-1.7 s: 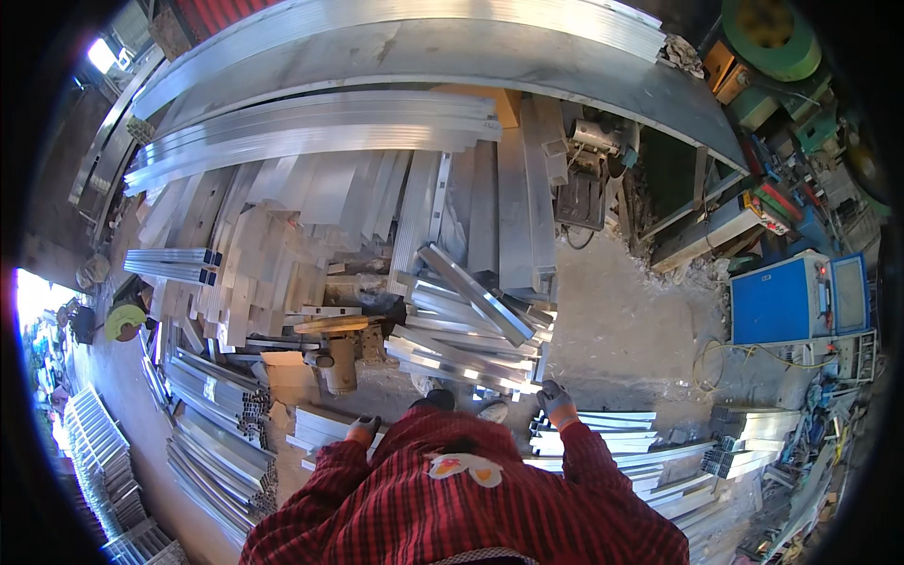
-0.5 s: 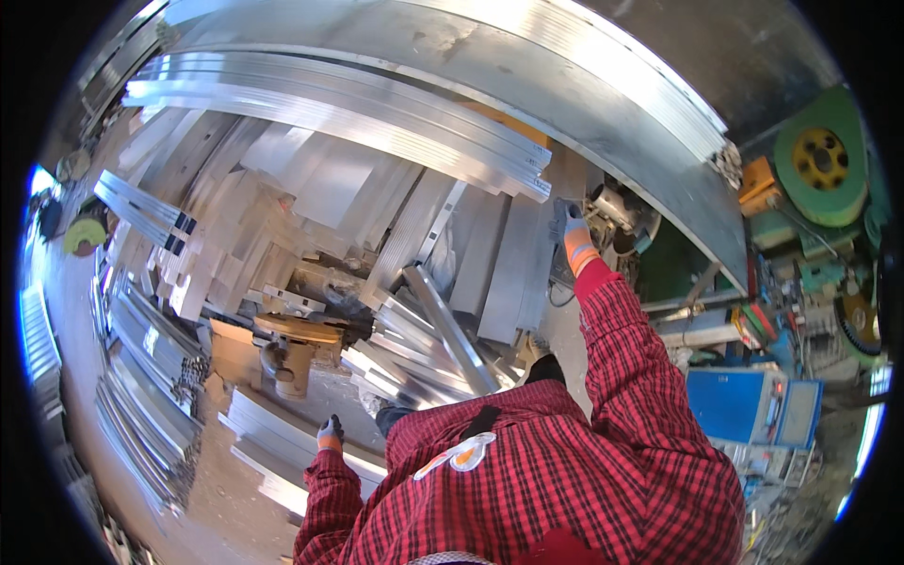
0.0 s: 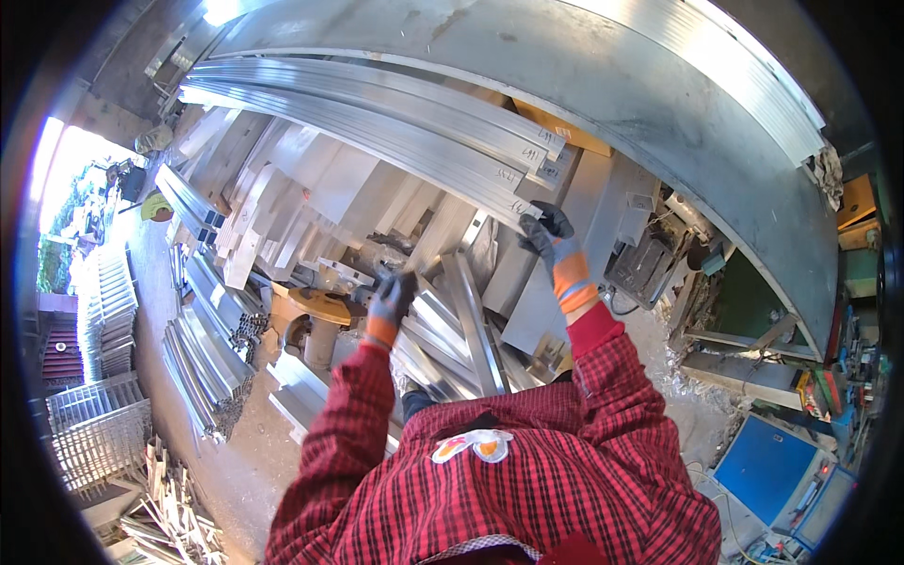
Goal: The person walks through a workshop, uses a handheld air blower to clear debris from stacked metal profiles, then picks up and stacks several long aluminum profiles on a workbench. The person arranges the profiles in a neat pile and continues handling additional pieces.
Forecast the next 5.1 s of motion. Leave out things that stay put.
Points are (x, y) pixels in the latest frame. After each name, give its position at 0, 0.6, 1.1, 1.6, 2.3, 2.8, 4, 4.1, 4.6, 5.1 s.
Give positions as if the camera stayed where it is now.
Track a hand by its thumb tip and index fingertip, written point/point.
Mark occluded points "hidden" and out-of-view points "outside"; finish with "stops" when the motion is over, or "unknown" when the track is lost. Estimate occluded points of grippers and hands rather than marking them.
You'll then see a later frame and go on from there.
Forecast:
bundle of long ribbed aluminum profiles: (367, 137) (369, 163) (371, 150) (368, 152) stops
left hand: (399, 281)/(408, 275) (397, 182)/(410, 182) (397, 154)/(412, 161) (394, 150)/(402, 164) (388, 159)/(399, 167) (386, 158)/(399, 164) stops
right hand: (527, 222)/(529, 206) (532, 250)/(526, 233) (539, 191)/(521, 190) (540, 206)/(502, 220) (521, 204)/(517, 194) (517, 215)/(509, 208) (518, 212)/(510, 204) (515, 205)/(508, 195) (492, 216)/(485, 208) (487, 220)/(480, 220)

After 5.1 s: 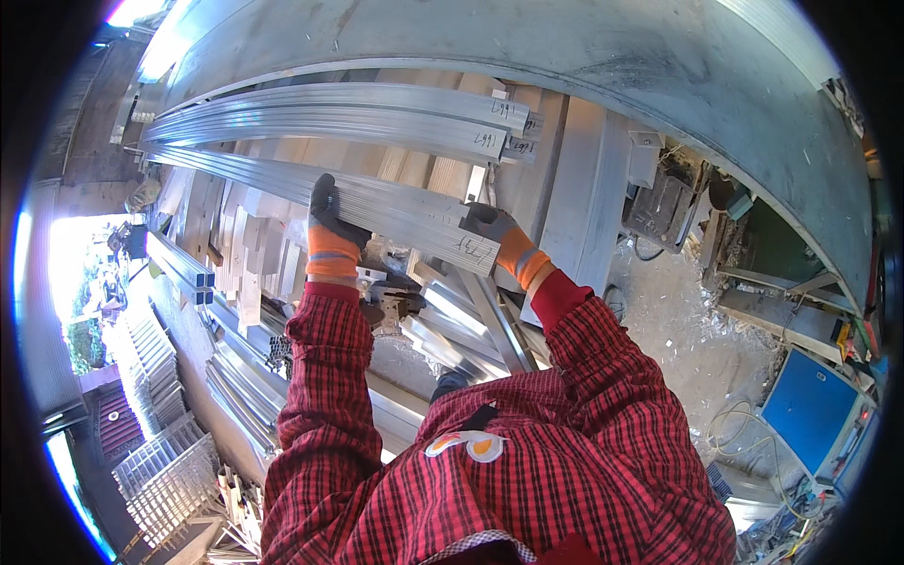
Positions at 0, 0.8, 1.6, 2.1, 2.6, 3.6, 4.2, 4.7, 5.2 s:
bundle of long ribbed aluminum profiles: (316, 186) (324, 186) (338, 184) (340, 181) (362, 182) stops
left hand: (326, 178)/(346, 179) (336, 176)/(356, 177) (302, 173)/(347, 184) (319, 164)/(354, 170) (315, 160)/(281, 153) (423, 159)/(446, 80) (418, 144)/(434, 60) stops
right hand: (460, 220)/(453, 220) (463, 193)/(445, 190) (511, 178)/(459, 186) (479, 180)/(445, 183) (493, 191)/(477, 186) (512, 139)/(530, 116) (512, 141)/(531, 116) (513, 141)/(531, 116) (519, 142)/(537, 117)

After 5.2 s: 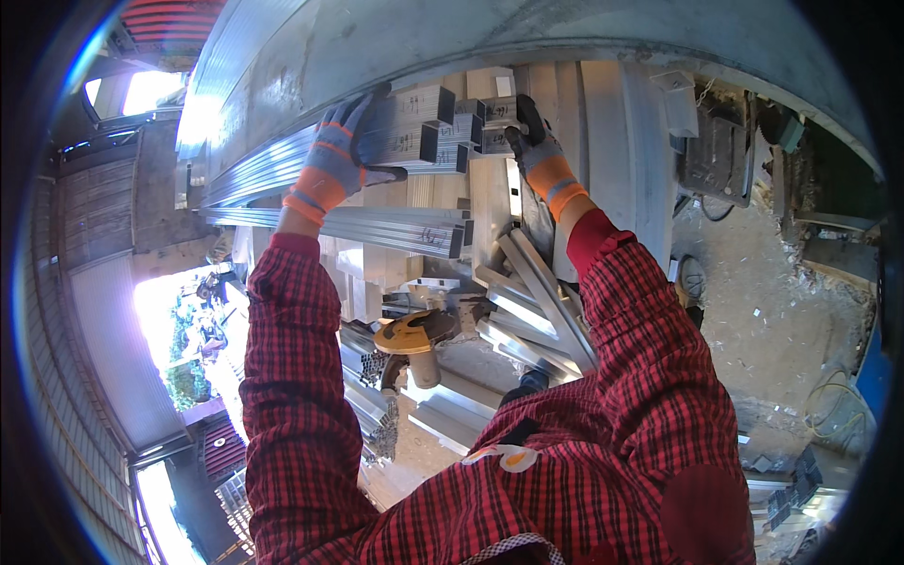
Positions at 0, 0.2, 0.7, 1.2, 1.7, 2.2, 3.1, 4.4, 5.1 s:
pair of long aluminum profiles marked 1667: (316, 151) (315, 155) (311, 152) (318, 154) (322, 153) (325, 152) (315, 148) (326, 149) (336, 153)
left hand: (396, 172)/(376, 92) (399, 174)/(378, 94) (398, 176)/(374, 92) (411, 179)/(392, 98) (415, 177)/(398, 99) (418, 178)/(404, 100) (394, 171)/(368, 90) (411, 175)/(392, 92) (418, 185)/(420, 95)
right hand: (508, 131)/(519, 99) (527, 143)/(532, 111) (692, 32)/outside (685, 15)/outside stops

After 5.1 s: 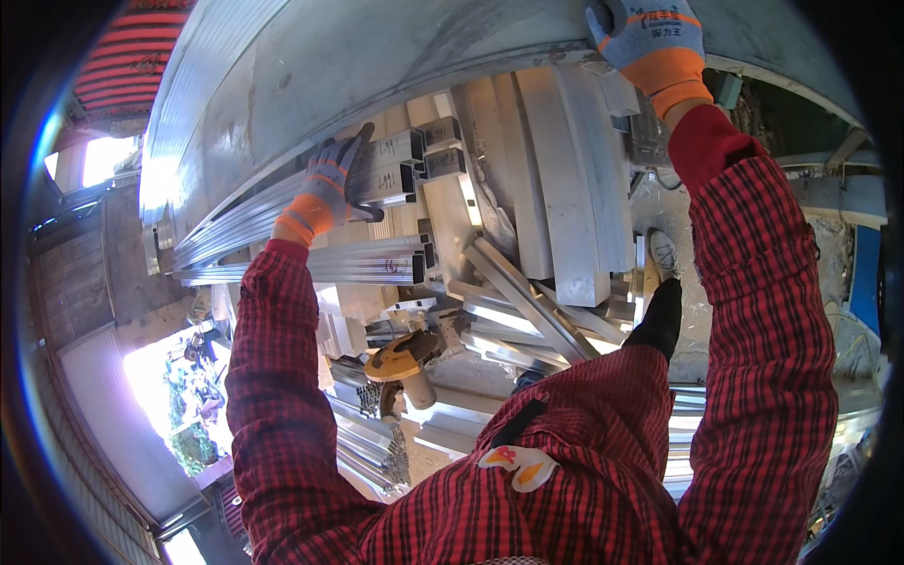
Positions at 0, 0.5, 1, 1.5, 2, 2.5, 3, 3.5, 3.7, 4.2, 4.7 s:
bundle of long ribbed aluminum profiles: (314, 267) (314, 267) (314, 267) (314, 267) (314, 267) (314, 267) (314, 267) (314, 267) (314, 267) (259, 311) (252, 321)
pair of long aluminum profiles marked 1667: (294, 199) (295, 200) (291, 203) (283, 192) (284, 189) (292, 176) (294, 187) (295, 195) stops
left hand: (376, 216)/(363, 129) (378, 216)/(371, 132) (368, 216)/(355, 135) (367, 216)/(343, 135) (357, 218)/(331, 139) (373, 203)/(352, 125) (377, 206)/(367, 128) (385, 200)/(353, 141) (375, 209)/(317, 177) (335, 277)/(358, 253) (350, 263)/(363, 245)
right hand: (597, 8)/outside (599, 9)/outside (603, 11)/outside (610, 19)/outside (423, 126)/(425, 98) (435, 159)/(430, 140) (419, 169)/(425, 140) (424, 169)/(426, 136) (451, 174)/(453, 143) (434, 213)/(438, 193) (441, 241)/(447, 223)

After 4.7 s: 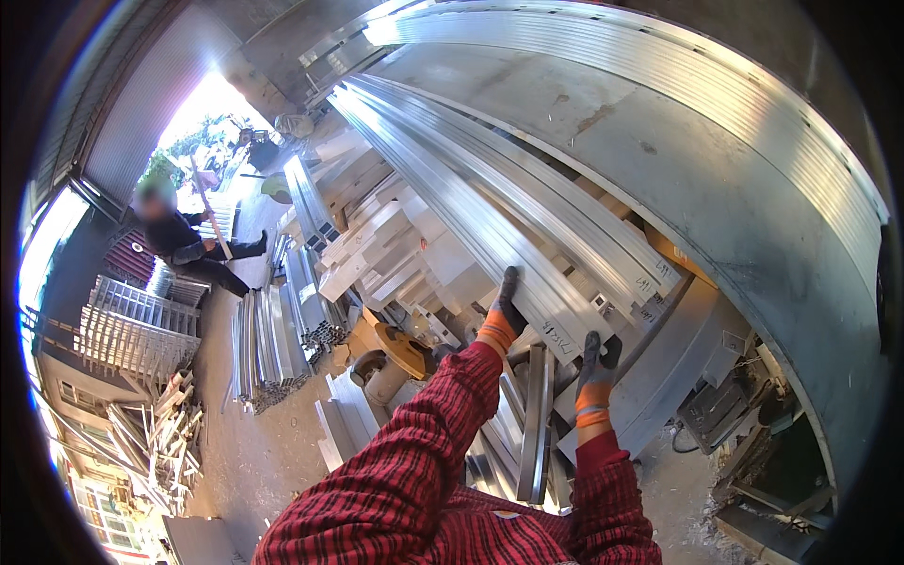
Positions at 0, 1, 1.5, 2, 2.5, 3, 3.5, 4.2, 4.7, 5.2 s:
bundle of long ribbed aluminum profiles: (459, 215) (423, 240) (437, 230) (455, 253) (462, 230) (461, 232) (439, 212) (431, 215) (429, 206) (429, 206)
left hand: (510, 269)/(526, 271) (452, 305)/(495, 293) (481, 291)/(524, 286) (467, 298)/(504, 291) (496, 279)/(534, 290) (492, 277)/(519, 282) (505, 247)/(494, 259) (497, 256)/(483, 265) (460, 359)/(479, 364) (419, 397)/(437, 403)
right hand: (592, 337)/(599, 330) (528, 396)/(535, 385) (552, 374)/(563, 364) (542, 385)/(569, 353) (574, 348)/(601, 312) (579, 356)/(599, 323) (579, 322)/(581, 311) (571, 333)/(573, 320) (640, 395)/(638, 391) (570, 438)/(573, 430)

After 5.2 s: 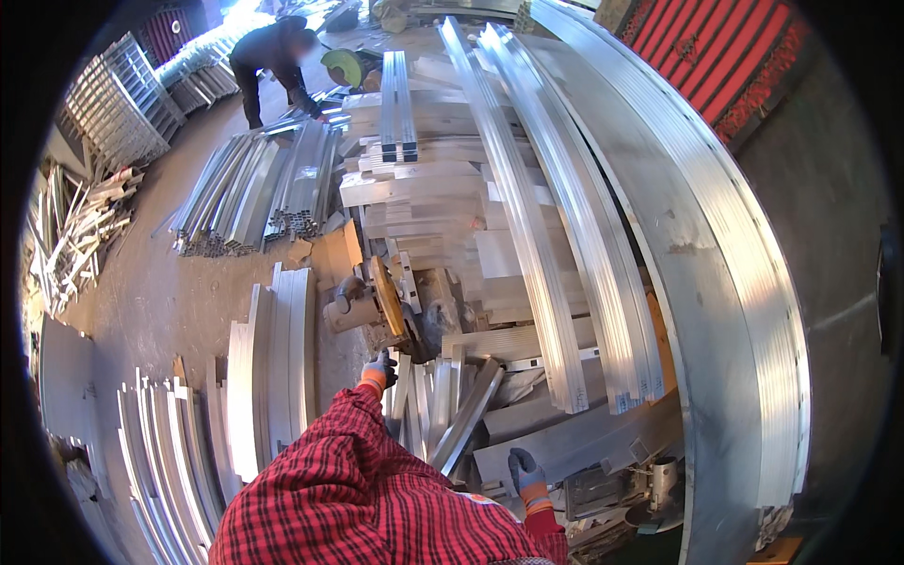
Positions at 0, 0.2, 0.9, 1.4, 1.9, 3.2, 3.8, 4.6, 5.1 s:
left hand: (383, 346)/(395, 360) (406, 360)/(404, 364) (328, 419)/(326, 415) (339, 330)/(340, 341) (327, 452)/(319, 447) (690, 390)/(701, 368) (708, 394)/(716, 369) (737, 391)/(717, 373) (762, 322)/(729, 307)
right hand: (511, 458)/(513, 452) (520, 439)/(522, 431) (500, 476)/(501, 467) (479, 534)/(479, 537) (499, 496)/(504, 494) outside/(715, 560) outside outside (753, 510)/(757, 508)

